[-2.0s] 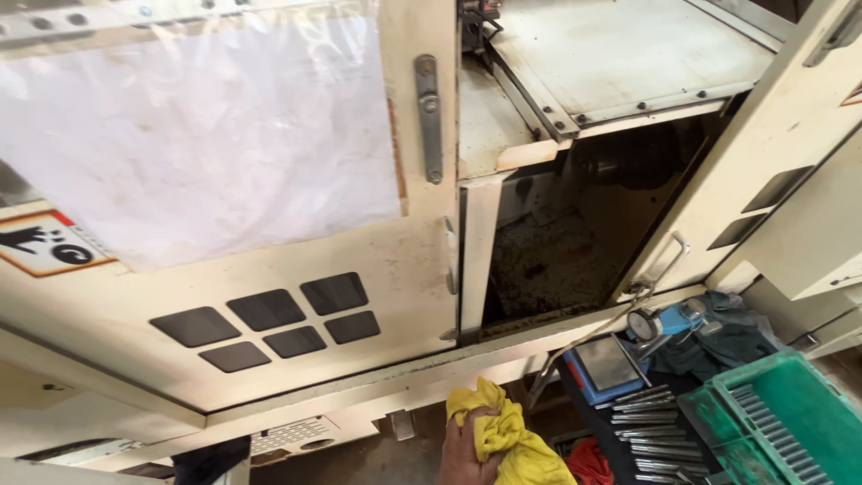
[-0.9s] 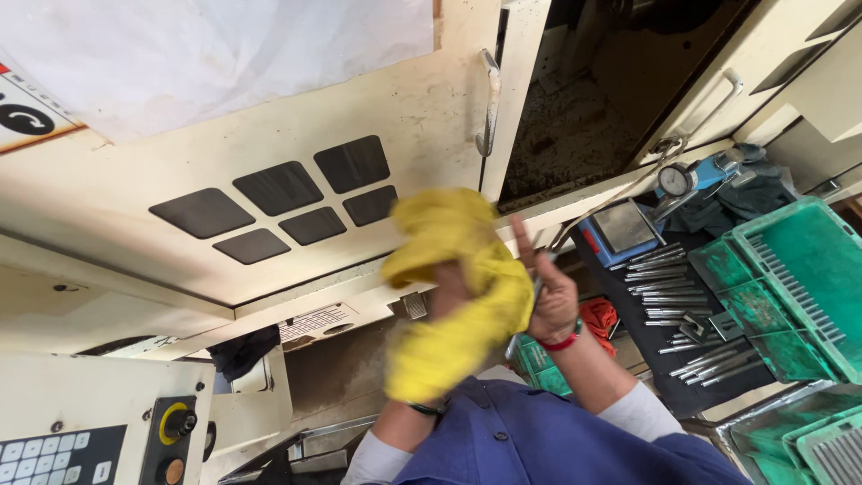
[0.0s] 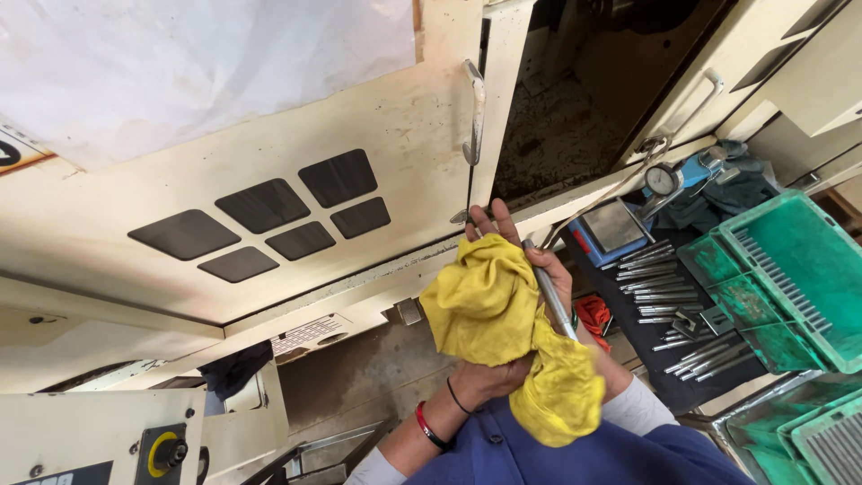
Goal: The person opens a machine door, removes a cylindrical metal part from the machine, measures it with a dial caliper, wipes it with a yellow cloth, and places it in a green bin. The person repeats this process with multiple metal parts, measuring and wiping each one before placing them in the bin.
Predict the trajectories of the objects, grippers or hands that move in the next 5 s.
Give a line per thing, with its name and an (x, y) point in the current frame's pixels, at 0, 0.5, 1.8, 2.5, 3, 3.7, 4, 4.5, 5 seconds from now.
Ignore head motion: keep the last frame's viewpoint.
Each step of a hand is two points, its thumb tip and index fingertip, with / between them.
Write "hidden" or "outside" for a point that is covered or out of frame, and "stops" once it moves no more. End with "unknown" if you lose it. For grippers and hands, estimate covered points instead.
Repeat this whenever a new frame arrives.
yellow cloth: (496, 317) (501, 303) (459, 277) (524, 305) (538, 314) (493, 308) (524, 281) (564, 246) (780, 204)
cylindrical metal rod: (552, 296) (566, 331) hidden hidden hidden (495, 334) (563, 312) (624, 308) (774, 271)
left hand: (546, 340)/(544, 302) (516, 293)/(507, 262) (518, 301)/(516, 268) (505, 328)/(517, 313) (503, 314)/(492, 303) (478, 306)/(472, 294) (472, 277)/(464, 261) (510, 263)/(501, 246) (564, 265)/(573, 272)
right hand: (531, 253)/(492, 205) (521, 280)/(492, 264) (503, 279)/(499, 227) (514, 283)/(502, 261) (477, 324)/(468, 310) (492, 338)/(482, 308) (546, 299)/(546, 282) (597, 303)/(609, 272) (747, 252)/(787, 244)

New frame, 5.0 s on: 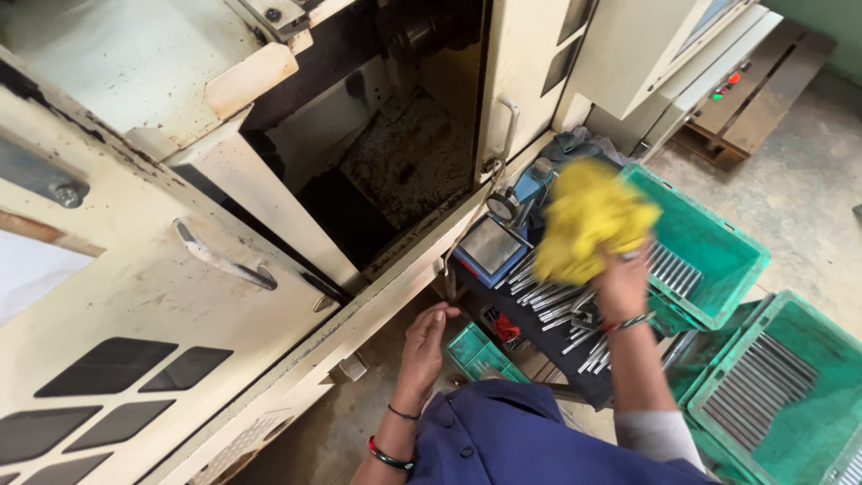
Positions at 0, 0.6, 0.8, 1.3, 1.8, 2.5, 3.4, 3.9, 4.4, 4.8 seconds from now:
yellow cloth: (590, 220) (584, 161) (573, 183) (567, 195) (564, 201) stops
cream sliding machine door: (114, 303) (114, 303) (114, 303) (114, 303) outside outside outside outside outside outside
cylindrical metal rod: (628, 255) (563, 181) (604, 205) (587, 222) (570, 238) (275, 290) (303, 290) stops
left hand: (440, 314)/(454, 314) (429, 331)/(436, 331) (425, 336)/(430, 335) (378, 315)/(379, 313) (273, 242)/(238, 233) (288, 251)/(250, 231) (280, 252)/(296, 236) (309, 252)/(291, 230) (301, 252)/(285, 229) (278, 251)/(294, 228)
right hand: (600, 244)/(630, 225) (553, 183)/(575, 149) (534, 220)/(560, 196) (535, 229)/(548, 209) (551, 253)/(554, 253) (220, 288)/(198, 274) (264, 272)/(250, 279) (268, 265)/(252, 279) (261, 272)/(253, 282) (260, 274)/(252, 283)

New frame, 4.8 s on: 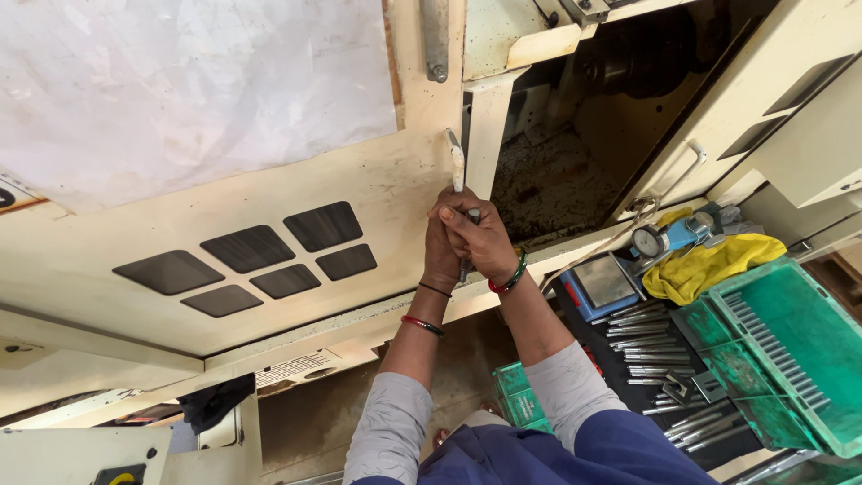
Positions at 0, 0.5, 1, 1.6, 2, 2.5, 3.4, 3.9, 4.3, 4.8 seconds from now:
left hand: (450, 204)/(464, 192) (473, 219)/(457, 192) (470, 216)/(462, 198) (473, 218)/(454, 190) (469, 216)/(454, 188) (465, 212)/(458, 188) (470, 215)/(464, 201) (456, 207)/(464, 195) (443, 203)/(467, 198) (457, 216)/(452, 197)
right hand: (448, 210)/(434, 216) (448, 209)/(437, 217) (447, 210)/(436, 218) (447, 210)/(435, 218) (447, 211)/(435, 218) (448, 211)/(436, 217) (448, 212)/(436, 218) (449, 212)/(436, 218) (448, 211)/(436, 218) (446, 217)/(446, 200)

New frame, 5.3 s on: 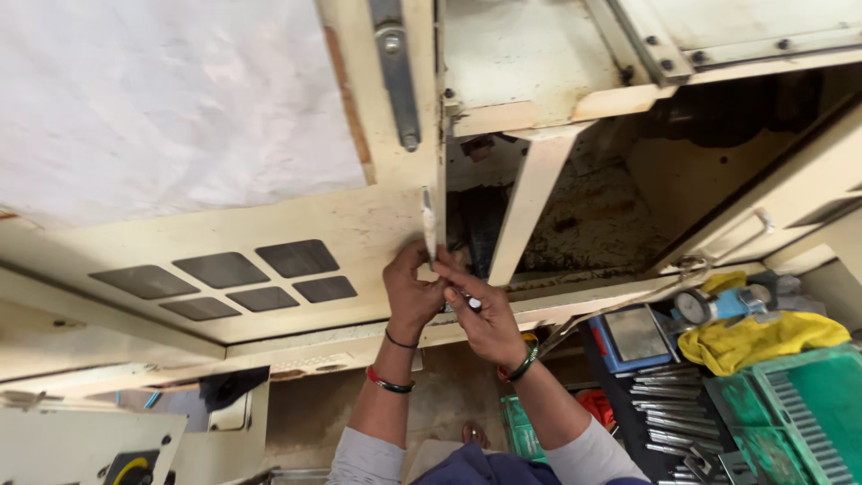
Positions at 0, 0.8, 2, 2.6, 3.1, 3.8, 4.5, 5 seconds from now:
cream sliding machine door: (222, 202) outside outside outside outside outside outside outside
cylindrical metal rod: (471, 303) (362, 244) (337, 190) (316, 164) (296, 162) stops
cylindrical metal rod: hidden (308, 164) (336, 164) (312, 200) (305, 215) (312, 221) (354, 184) (348, 162)
left hand: (452, 264)/(439, 247) (165, 273)/(176, 273) (128, 287)/(143, 301) (132, 282)/(140, 295) (136, 286)/(143, 305) (139, 291)/(153, 319) (138, 284)/(148, 305) (144, 289)/(151, 313)
right hand: (445, 292)/(435, 264) (378, 209)/(378, 215) (349, 149)/(367, 139) (315, 151)/(348, 148) (301, 169)/(328, 141) (302, 183)/(332, 149) (371, 122)/(368, 138) (373, 102)/(368, 121)

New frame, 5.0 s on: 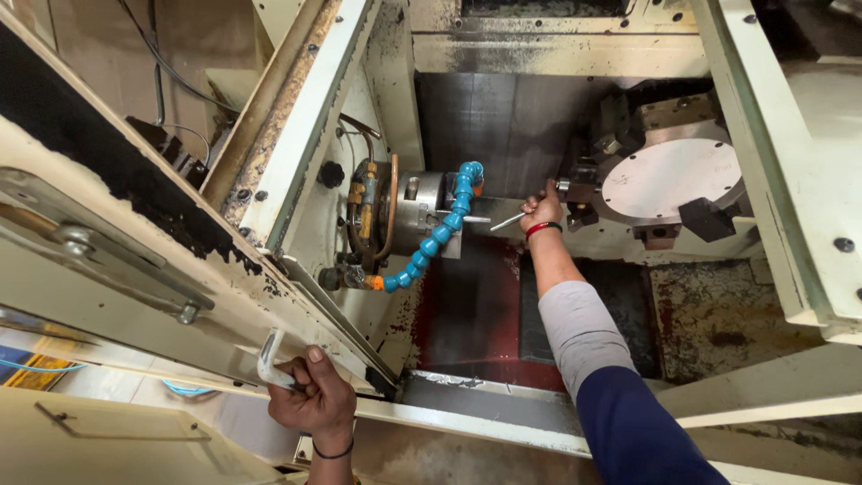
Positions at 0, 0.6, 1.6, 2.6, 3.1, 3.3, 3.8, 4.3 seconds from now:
cream sliding machine door: (128, 276) (133, 270) (348, 324) (382, 284) (505, 311) (548, 314) (643, 369) (643, 369)
cylindrical metal rod: (510, 221) (517, 266) hidden outside outside outside outside outside
left hand: (312, 347)/(309, 370) (314, 343)/(309, 359) (408, 328)/(362, 312) (623, 373)/(581, 338) (739, 436)/(688, 380) (774, 459)/(734, 390) outside/(766, 451) outside
right hand: (557, 163)/(545, 182) (512, 198)/(511, 201) outside outside outside outside outside outside

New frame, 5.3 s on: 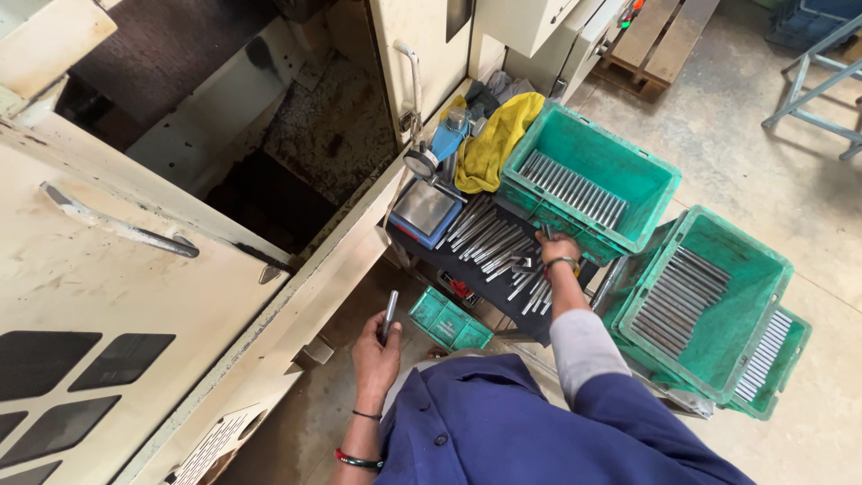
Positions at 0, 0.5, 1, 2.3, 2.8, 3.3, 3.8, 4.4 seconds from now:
cylindrical metal rod: (389, 315) (394, 312) (396, 312) (371, 313) (381, 313) (388, 314) (403, 319) (404, 327)
flat metal snap gauge: (548, 233) hidden hidden hidden hidden hidden (398, 299) (399, 305)
dark C-shaped snap gauge: (523, 264) (523, 257) (490, 265) (401, 313) (400, 307) (401, 315) (402, 332) (401, 342)
left hand: (398, 324)/(387, 315) (402, 320)/(392, 311) (406, 318)/(397, 310) (379, 332)/(364, 305) (378, 335)/(365, 316) (384, 332)/(371, 324) (397, 330)/(394, 329) (407, 334)/(400, 332)
right hand: (531, 227)/(543, 238) (514, 272)/(525, 246) (479, 279)/(488, 262) (401, 284)/(395, 303) (400, 282)/(395, 288) (389, 290)/(395, 303) (384, 307)/(391, 315) (382, 318)/(403, 321)

